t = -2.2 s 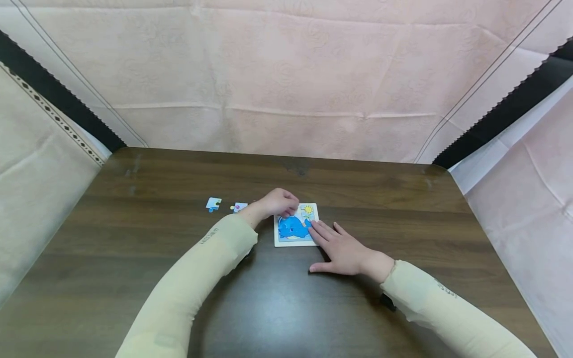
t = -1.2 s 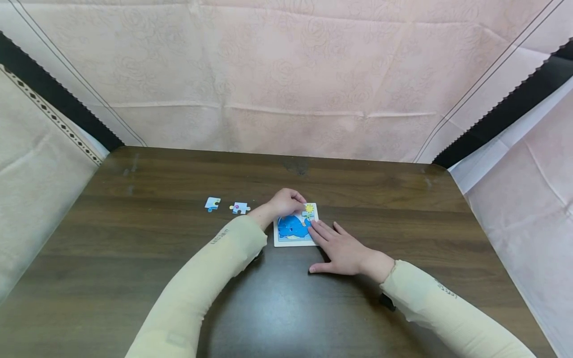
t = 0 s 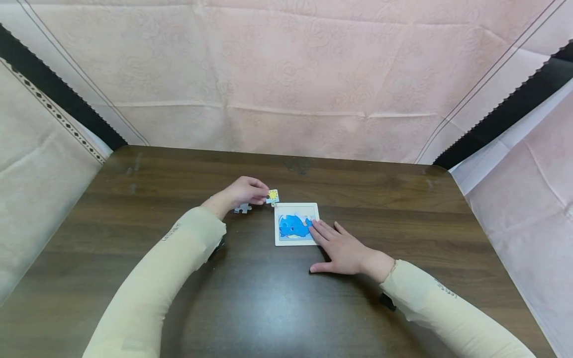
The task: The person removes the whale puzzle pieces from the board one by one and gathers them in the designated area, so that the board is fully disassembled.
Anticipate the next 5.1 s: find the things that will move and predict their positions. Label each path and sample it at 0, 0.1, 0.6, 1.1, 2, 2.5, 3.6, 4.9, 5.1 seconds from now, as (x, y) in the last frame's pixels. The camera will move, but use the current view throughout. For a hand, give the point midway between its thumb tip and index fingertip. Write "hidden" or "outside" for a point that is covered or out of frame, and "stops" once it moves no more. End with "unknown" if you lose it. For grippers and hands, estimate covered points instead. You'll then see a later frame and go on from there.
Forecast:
puzzle piece with yellow sun: (273, 196) (270, 197) (265, 203) (262, 204) stops
left hand: (267, 193) (263, 193) (259, 199) (257, 197) (254, 193) (276, 205) (283, 217) stops

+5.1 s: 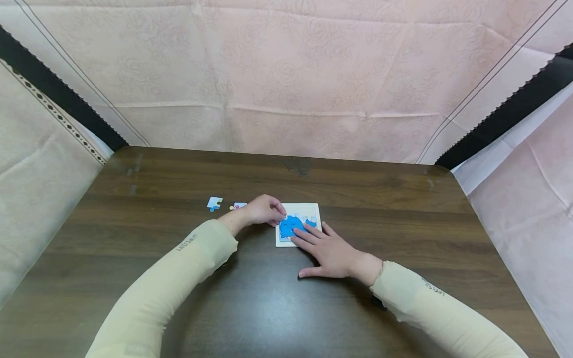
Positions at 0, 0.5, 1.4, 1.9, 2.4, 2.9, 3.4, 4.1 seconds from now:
blue whale head puzzle piece: (286, 223) (286, 223) (288, 201) (272, 201) (246, 204) (218, 213) (210, 220) (211, 221)
left hand: (283, 217) (284, 217) (282, 197) (265, 197) (239, 199) (212, 208) (205, 216) (213, 208)

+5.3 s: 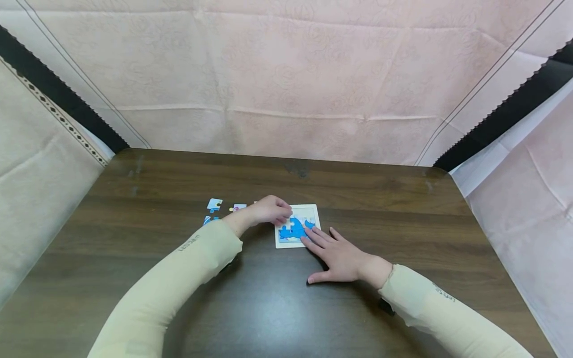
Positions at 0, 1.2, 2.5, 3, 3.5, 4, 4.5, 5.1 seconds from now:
blue whale back puzzle piece: (297, 225) (297, 223) (268, 207) (251, 213) (236, 224) (236, 230) stops
left hand: (290, 213) (294, 217) (265, 201) (248, 207) (235, 215) (231, 218) (250, 210) (286, 212)

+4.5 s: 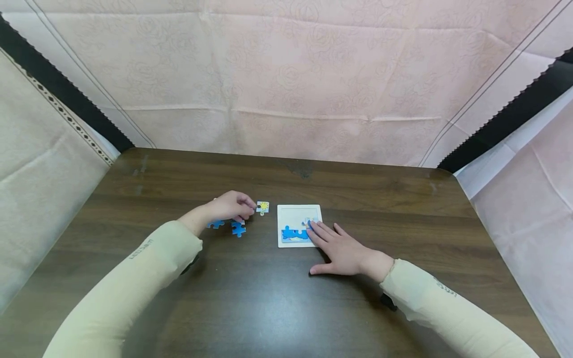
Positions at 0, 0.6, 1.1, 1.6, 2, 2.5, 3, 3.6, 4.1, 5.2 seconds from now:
whale tail puzzle piece: (310, 222) (310, 222) (310, 222) (310, 222) (310, 222) (311, 222) (300, 218) (275, 217) (261, 219) (263, 229)
left hand: (254, 210) (289, 212) (300, 218) (305, 220) (306, 221) (306, 217) (292, 213) (268, 213) (254, 216) (265, 218)

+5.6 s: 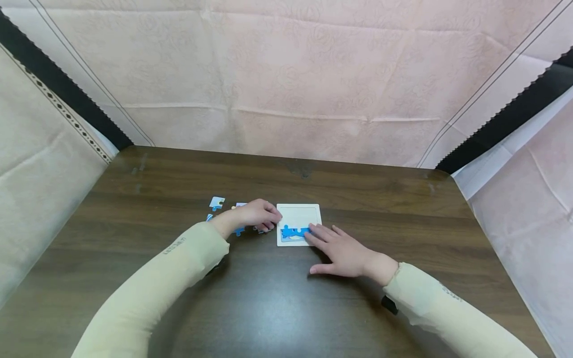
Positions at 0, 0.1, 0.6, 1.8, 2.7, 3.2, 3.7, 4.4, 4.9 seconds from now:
whale chin corner puzzle piece: (286, 235) (286, 235) (286, 235) (285, 227) (256, 218) (238, 227) (222, 230) (207, 236) (207, 237)
left hand: (279, 220) (281, 220) (286, 221) (284, 221) (255, 212) (236, 220) (221, 223) (206, 226) (207, 222)

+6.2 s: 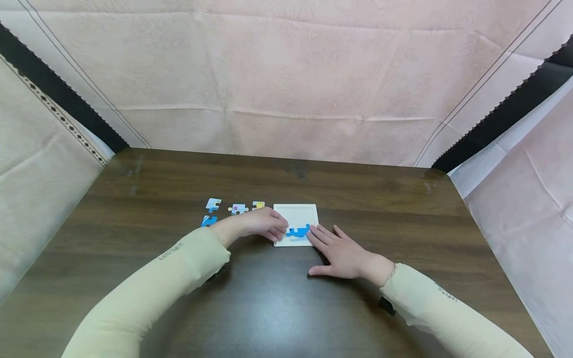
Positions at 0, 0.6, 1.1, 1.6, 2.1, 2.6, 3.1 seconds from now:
whale belly puzzle piece: (295, 235) (296, 234) (297, 233) (297, 233) (290, 225) (271, 223) (254, 229)
left hand: (285, 227) (289, 228) (292, 231) (293, 231) (282, 222) (265, 220) (248, 226)

